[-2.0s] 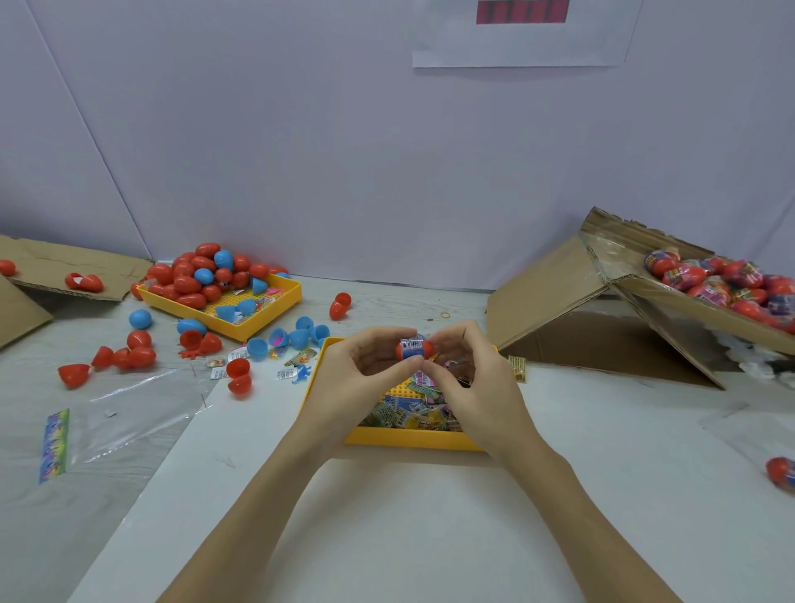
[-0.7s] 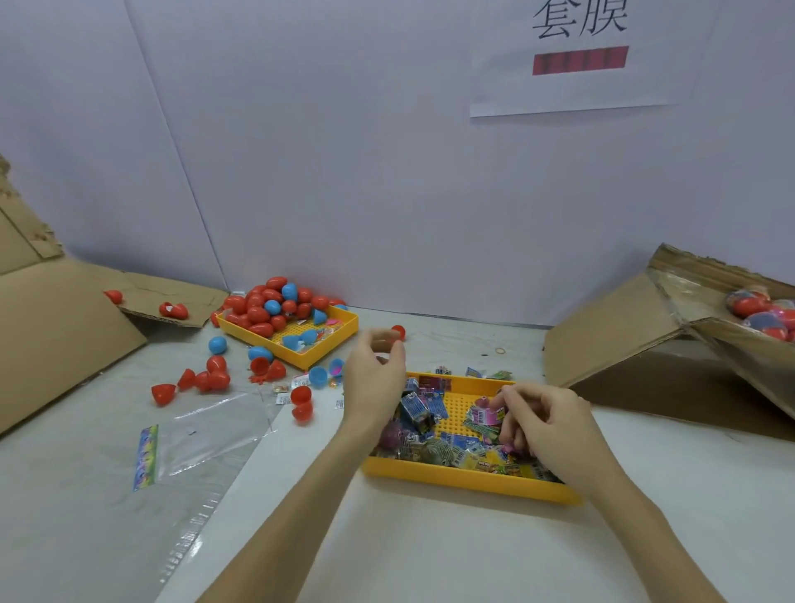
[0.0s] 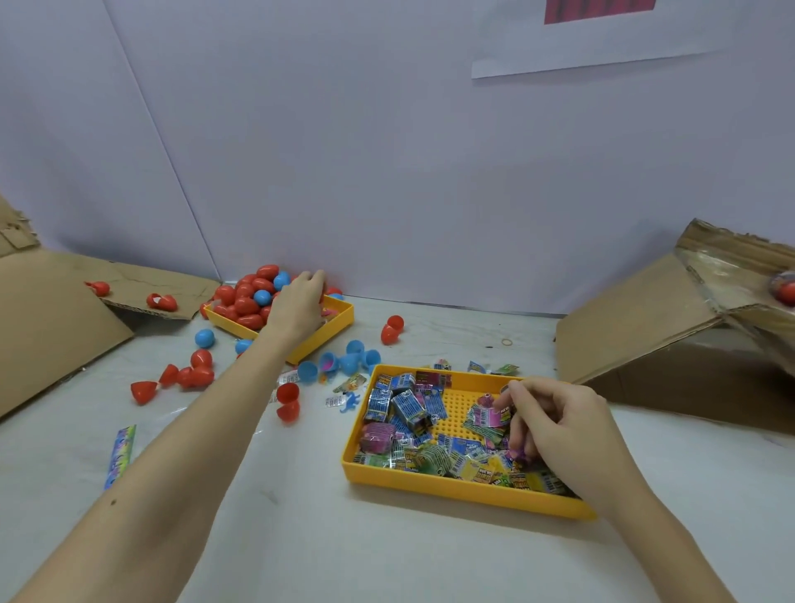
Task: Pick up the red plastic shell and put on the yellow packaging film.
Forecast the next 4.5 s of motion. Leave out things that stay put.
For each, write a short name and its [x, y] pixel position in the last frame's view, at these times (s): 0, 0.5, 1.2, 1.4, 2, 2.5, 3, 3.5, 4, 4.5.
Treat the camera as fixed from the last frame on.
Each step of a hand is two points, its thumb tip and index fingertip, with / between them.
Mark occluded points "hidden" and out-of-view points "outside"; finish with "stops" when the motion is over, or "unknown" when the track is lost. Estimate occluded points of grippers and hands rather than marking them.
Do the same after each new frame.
red plastic egg shell: hidden [472, 381] [476, 386] [476, 391] [478, 394] [437, 369] [434, 375] [440, 378] [460, 398] [455, 389]
yellow packaging film: hidden hidden hidden hidden hidden hidden hidden [477, 423] [490, 395] [479, 404]
left hand: [317, 306]/[318, 290] [479, 385]/[480, 357] [481, 399]/[485, 370] [476, 392]/[483, 389] [478, 403]/[483, 377] [444, 363]/[439, 362] [429, 362]/[437, 365] [444, 370]/[444, 364] [473, 396]/[475, 378] [461, 385]/[465, 366]
right hand: [512, 383]/[498, 408] [498, 392]/[488, 359] [484, 399]/[481, 390] [479, 406]/[482, 377] [496, 387]/[487, 405] [462, 431]/[464, 419] [449, 442]/[466, 434] [467, 429]/[472, 419] [500, 378]/[494, 417] [485, 385]/[495, 431]

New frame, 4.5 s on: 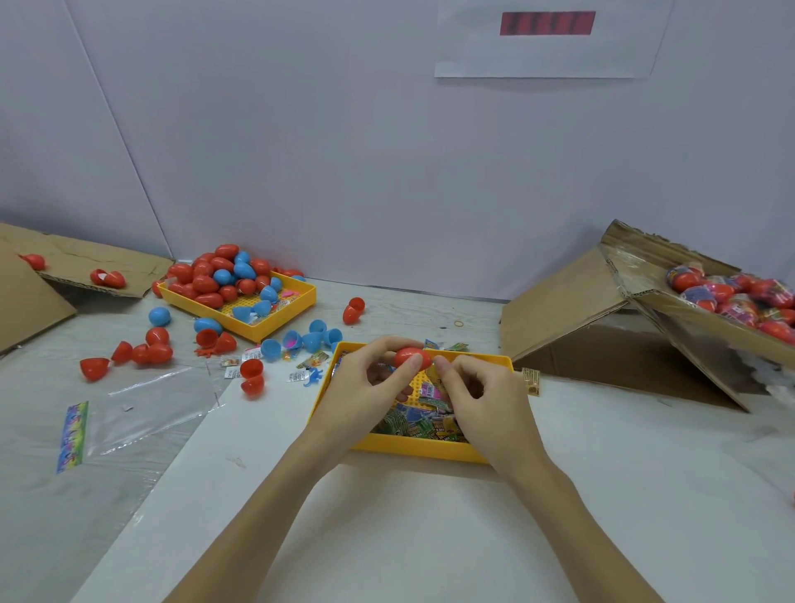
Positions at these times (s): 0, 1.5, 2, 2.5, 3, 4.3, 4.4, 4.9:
red plastic egg shell: [412, 359] [418, 354] [417, 359] [416, 356] [430, 350] [433, 356] [428, 350] [422, 369]
yellow packaging film: [434, 372] [437, 349] [436, 351] [433, 350] [447, 346] [440, 357] [431, 350] [429, 368]
left hand: [418, 356]/[422, 340] [422, 369]/[419, 339] [421, 359]/[424, 343] [419, 358]/[422, 342] [436, 372]/[432, 330] [435, 366]/[432, 334] [428, 360]/[425, 329] [428, 380]/[433, 343]
right hand: [439, 355]/[446, 395] [434, 361]/[446, 344] [434, 363]/[440, 346] [434, 360]/[436, 346] [447, 351]/[439, 345] [461, 340]/[431, 350] [458, 345]/[429, 348] [436, 360]/[419, 352]

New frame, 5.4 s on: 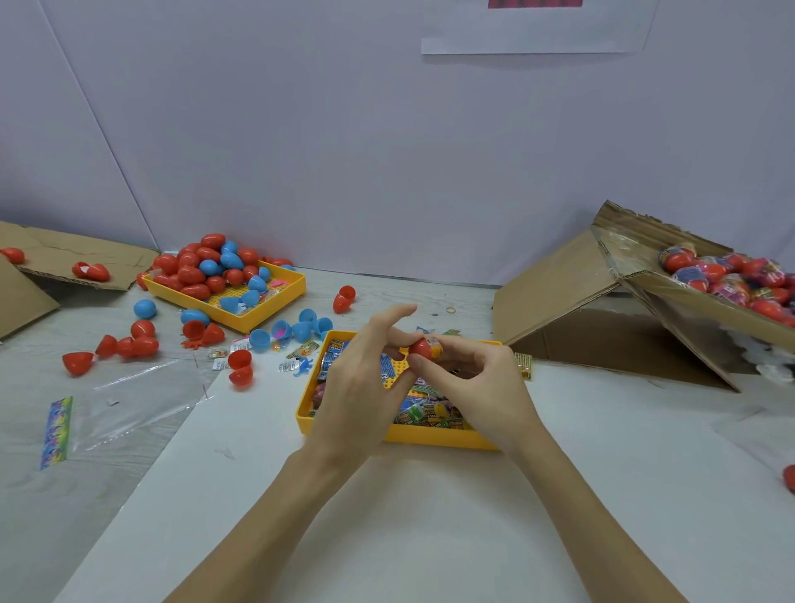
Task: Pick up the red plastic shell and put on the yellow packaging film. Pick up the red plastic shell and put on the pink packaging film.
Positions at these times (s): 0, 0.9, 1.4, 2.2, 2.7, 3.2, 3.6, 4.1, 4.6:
red plastic egg shell: [425, 349] [420, 359] [420, 363] [414, 349] [413, 351] [680, 255] [672, 265] stops
yellow packaging film: [432, 348] [424, 354] [422, 360] [411, 358] [415, 358] [690, 249] [683, 261] stops
left hand: [419, 368]/[407, 307] [405, 360]/[406, 346] [400, 369]/[399, 361] [421, 358]/[417, 341] [419, 354]/[420, 337] [379, 319]/[402, 336] [370, 336]/[376, 340] [270, 267]/[252, 269] [262, 284]/[260, 267]
right hand: [416, 356]/[410, 340] [411, 373]/[417, 328] [410, 371]/[412, 356] [410, 375]/[415, 340] [410, 374]/[415, 338] [650, 226]/[560, 233] [442, 342]/[432, 368] [430, 352]/[429, 381] [424, 356]/[427, 387]

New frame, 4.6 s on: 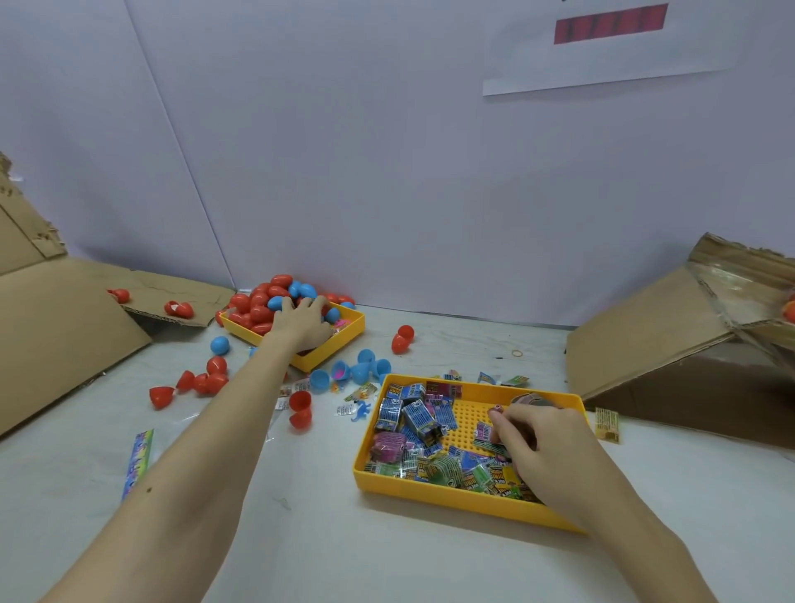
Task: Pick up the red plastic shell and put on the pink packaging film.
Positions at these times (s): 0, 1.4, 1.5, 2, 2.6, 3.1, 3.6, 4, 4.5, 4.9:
red plastic egg shell: hidden [488, 402] [483, 401] [485, 403] [498, 400] [460, 391] [473, 391] [445, 383] [453, 388] [457, 393]
left hand: [323, 322]/[322, 306] [472, 382]/[490, 395] [469, 377]/[490, 396] [499, 421]/[470, 351] [488, 400]/[484, 383] [450, 376]/[464, 370] [484, 390]/[477, 375] [432, 372]/[444, 365] [442, 375]/[454, 371] [445, 367]/[468, 380]
right hand: [490, 410]/[494, 447] [476, 416]/[482, 382] [473, 421]/[476, 382] [483, 429]/[480, 375] [482, 416]/[495, 380] [483, 415]/[485, 361] [479, 415]/[490, 354] [481, 433]/[481, 428] [481, 430]/[485, 428] [505, 397]/[501, 415]

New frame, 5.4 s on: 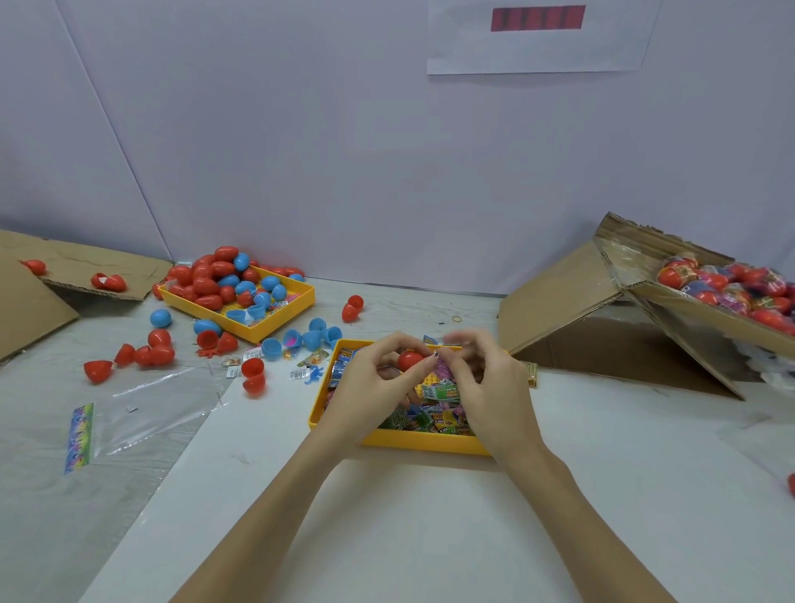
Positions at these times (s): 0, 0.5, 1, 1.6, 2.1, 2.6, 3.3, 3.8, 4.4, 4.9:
red plastic egg shell: [410, 361] [411, 366] [399, 356] [420, 368] [411, 363] [405, 357] [422, 346] stops
pink packaging film: [442, 366] [442, 377] [428, 345] [441, 355] [442, 366] [436, 341] [443, 358] [444, 349] [436, 350] [437, 348]
left hand: [437, 358]/[432, 349] [434, 361]/[436, 360] [422, 348]/[425, 349] [440, 363]/[445, 360] [438, 360]/[437, 356] [433, 356]/[429, 348] [421, 353]/[418, 332] [420, 350]/[418, 332] [429, 363]/[426, 336] [423, 355]/[427, 332]
right hand: [446, 347]/[443, 340] [464, 336]/[446, 345] [423, 357]/[434, 349] [448, 357]/[447, 348] [446, 361]/[433, 351] [433, 351]/[432, 346] [451, 346]/[441, 360] [454, 343]/[440, 348] [432, 359]/[433, 339] [427, 361]/[433, 337]

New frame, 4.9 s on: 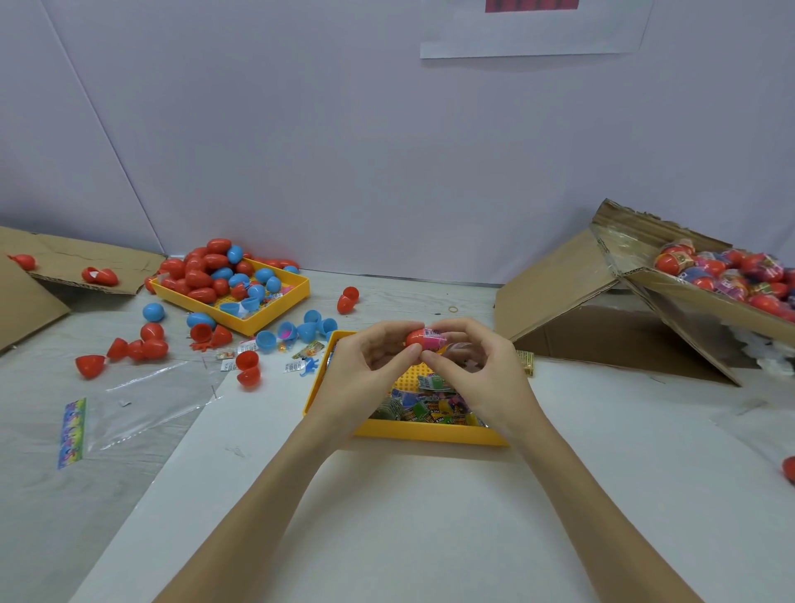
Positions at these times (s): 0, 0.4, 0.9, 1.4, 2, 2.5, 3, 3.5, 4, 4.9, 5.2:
pink packaging film: [432, 338] [436, 343] [452, 335] [458, 340] [454, 340] [444, 345] [443, 347] [430, 345] [433, 342] [436, 332] [429, 337]
left hand: [418, 345]/[422, 322] [421, 350]/[426, 323] [429, 350]/[433, 326] [417, 342]/[421, 326] [420, 348]/[423, 328] [419, 343]/[421, 324] [414, 336]/[420, 321] [419, 340]/[420, 322] [419, 340]/[421, 320] [433, 354]/[418, 314] [426, 346]/[416, 312]
right hand: [422, 351]/[429, 327] [430, 345]/[430, 328] [437, 332]/[437, 334] [441, 337]/[442, 339] [452, 336]/[442, 347] [451, 334]/[442, 332] [454, 325]/[441, 341] [443, 336]/[434, 331] [446, 333]/[438, 327] [436, 338]/[432, 326] [434, 334]/[415, 338]

